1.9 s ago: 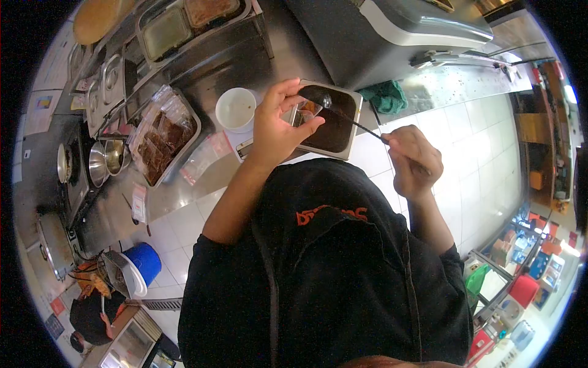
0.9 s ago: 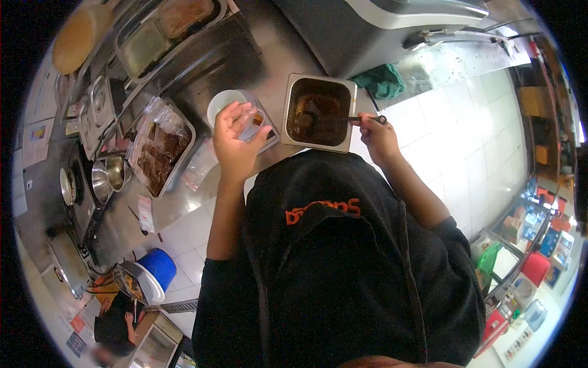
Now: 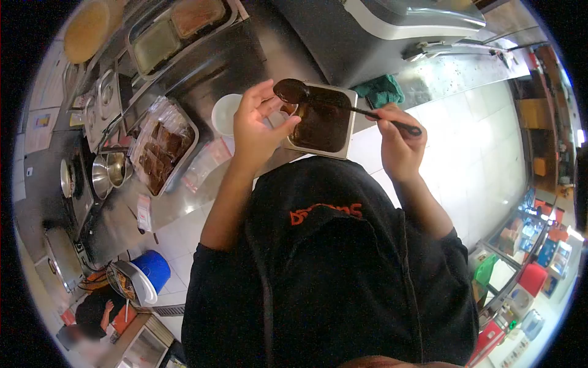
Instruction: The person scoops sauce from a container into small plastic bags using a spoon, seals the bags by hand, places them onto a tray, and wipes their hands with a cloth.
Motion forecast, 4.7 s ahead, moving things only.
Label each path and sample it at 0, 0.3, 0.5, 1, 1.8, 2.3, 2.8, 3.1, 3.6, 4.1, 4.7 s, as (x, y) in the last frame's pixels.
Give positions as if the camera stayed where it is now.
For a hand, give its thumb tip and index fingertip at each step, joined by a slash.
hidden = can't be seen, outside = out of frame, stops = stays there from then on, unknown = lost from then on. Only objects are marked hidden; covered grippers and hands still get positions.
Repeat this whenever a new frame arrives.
long black spoon: (345, 108) (341, 116) (339, 110) (350, 97) stops
small clear zip bag: (283, 112) (281, 116) (284, 116) (247, 121) (267, 154) (248, 163) (145, 156) hidden hidden hidden hidden
small clear zip bag: hidden hidden hidden hidden hidden hidden hidden hidden hidden (210, 158) (226, 141)
left hand: (297, 118)/(272, 82) (298, 122)/(269, 82) (296, 123)/(267, 84) (242, 134)/(232, 92) (251, 147)/(254, 148) (227, 168)/(225, 174) (145, 155)/(136, 157) (221, 172)/(212, 157) (227, 171)/(216, 155) (228, 171)/(215, 152) (235, 176)/(225, 139)
right hand: (380, 122)/(379, 112) (372, 132)/(369, 122) (371, 124)/(367, 116) (364, 133)/(378, 109) (272, 146)/(274, 142) (275, 144)/(275, 144) (329, 120)/(324, 105) (341, 124)/(339, 110) (342, 120)/(340, 107) (340, 117)/(337, 108) (243, 144)/(242, 140)

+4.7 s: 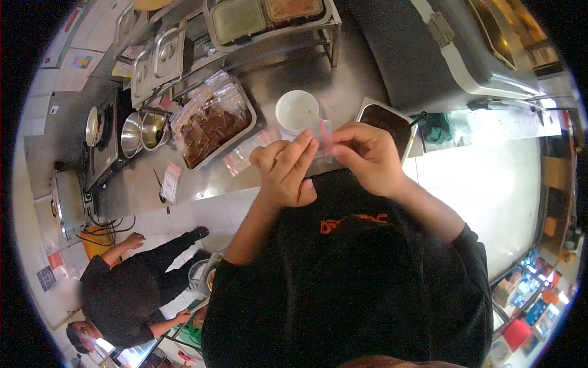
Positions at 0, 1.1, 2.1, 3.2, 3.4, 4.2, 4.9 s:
long black spoon: (411, 125) (411, 125) (411, 125) (403, 121) (405, 126) (394, 152) (393, 175)
square steel sauce container: (386, 129) (386, 129) (386, 129) (382, 137) (383, 135) (388, 128) (385, 165)
small clear zip bag: (314, 142) (318, 139) (346, 151) (351, 128) (367, 132) (364, 122) (367, 163)
left hand: (313, 177)/(312, 138) (312, 149)/(303, 152) (352, 155)/(337, 114) (350, 121)/(351, 119) (352, 110)/(360, 112) (341, 103)/(350, 111) (351, 146)/(357, 147)
right hand: (333, 150)/(331, 145) (347, 152)/(356, 126) (361, 154)/(358, 139) (413, 114)/(415, 115) (418, 111)/(418, 114) (408, 172)/(411, 164) (396, 200)/(395, 185)

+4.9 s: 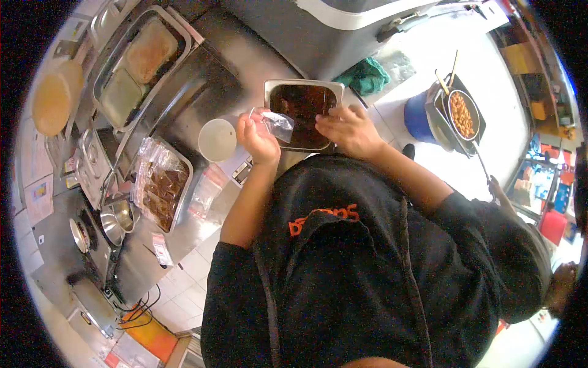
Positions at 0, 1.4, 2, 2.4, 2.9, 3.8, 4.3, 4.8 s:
long black spoon: (320, 119) (316, 146) (308, 118) (300, 100) (296, 92) (286, 91) (287, 100) (298, 88)
square steel sauce container: (302, 115) (299, 125) (290, 105) (281, 93) (281, 91) (276, 91) (280, 92) (286, 92)
small clear zip bag: (276, 125) (275, 139) (263, 118) (255, 104) (253, 99) (248, 101) (249, 98) (254, 96)
left hand: (246, 121)/(257, 118) (250, 140)/(255, 129) (235, 121)/(242, 111) (227, 108)/(235, 99) (226, 103)/(235, 96) stops
right hand: (334, 139)/(321, 125) (335, 159)/(326, 149) (330, 140)/(317, 127) (321, 123)/(310, 111) (316, 116)/(309, 104) (300, 110)/(293, 100) (304, 109)/(293, 100) (314, 76)/(321, 70)

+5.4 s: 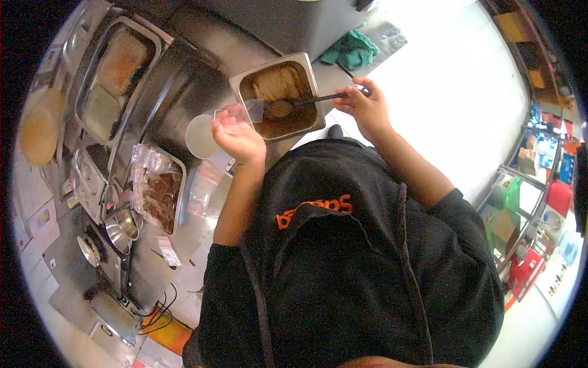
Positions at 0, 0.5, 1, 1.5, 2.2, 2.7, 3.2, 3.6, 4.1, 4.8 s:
long black spoon: (319, 98) (311, 99) (316, 87) (315, 92) (311, 82) (308, 92) (308, 95) (306, 92) (315, 51) (282, 90)
small clear zip bag: (246, 112) (237, 117) (239, 121) (243, 187) hidden hidden (270, 188) (249, 185) (224, 125) (218, 129)
left hand: (213, 124)/(225, 112) (209, 128)/(213, 119) (229, 129)/(218, 130) (236, 181)/(239, 177) (248, 179)/(253, 167) (208, 178)/(206, 165) (268, 195)/(265, 191) (262, 196)/(248, 187) (249, 127)/(202, 110) (245, 119)/(194, 103)
right hand: (350, 86)/(353, 81) (346, 84)/(346, 80) (352, 74)/(351, 71) (348, 80)/(349, 76) (340, 69)/(340, 69) (341, 79)/(338, 80) (340, 80)/(335, 80) (342, 77)/(338, 77) (387, 41)/(378, 39) (407, 99)/(399, 84)

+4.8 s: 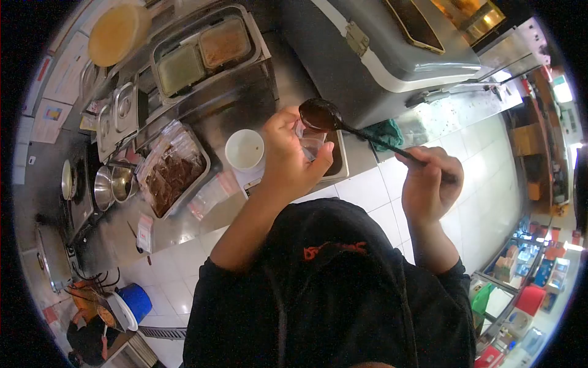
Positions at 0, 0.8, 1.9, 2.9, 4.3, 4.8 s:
long black spoon: (372, 139) (355, 149) (338, 158) (360, 145) (363, 147) (354, 161)
small clear zip bag: (311, 143) (300, 144) (257, 170) (270, 166) (299, 152) (302, 156)
left hand: (331, 146)/(306, 115) (319, 147)/(282, 122) (273, 168)/(243, 159) (287, 167)/(256, 149) (316, 152)/(279, 127) (322, 160)/(278, 127)
right hand: (435, 167)/(434, 158) (424, 185)/(423, 176) (357, 147)/(353, 149) (398, 149)/(394, 145) (424, 167)/(423, 158) (422, 194)/(422, 185)

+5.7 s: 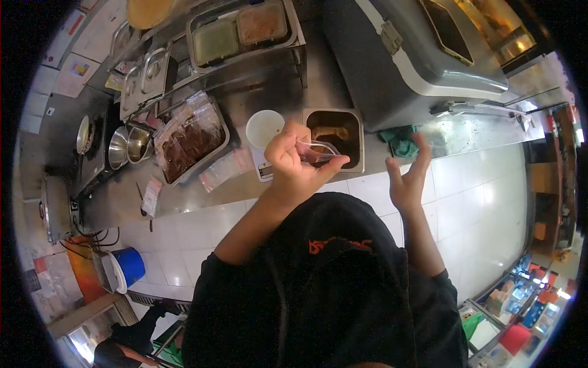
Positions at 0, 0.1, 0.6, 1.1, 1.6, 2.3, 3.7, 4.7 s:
small clear zip bag: (318, 153) (321, 155) (284, 153) (211, 155) (200, 157) hidden hidden hidden
small clear zip bag: hidden hidden hidden hidden hidden hidden (296, 143) (338, 143)
left hand: (347, 160)/(300, 134) (350, 162)/(302, 139) (271, 151)/(276, 148) (202, 155)/(203, 155) (186, 166)/(185, 169) (143, 161)/(141, 161) (290, 147)/(272, 140) (339, 161)/(334, 162)
right hand: (387, 155)/(410, 134) (365, 169)/(378, 137) (309, 149)/(314, 146) (218, 147)/(222, 144) (216, 147)/(213, 143) (290, 167)/(296, 170) (325, 159)/(314, 145) (352, 169)/(355, 170)

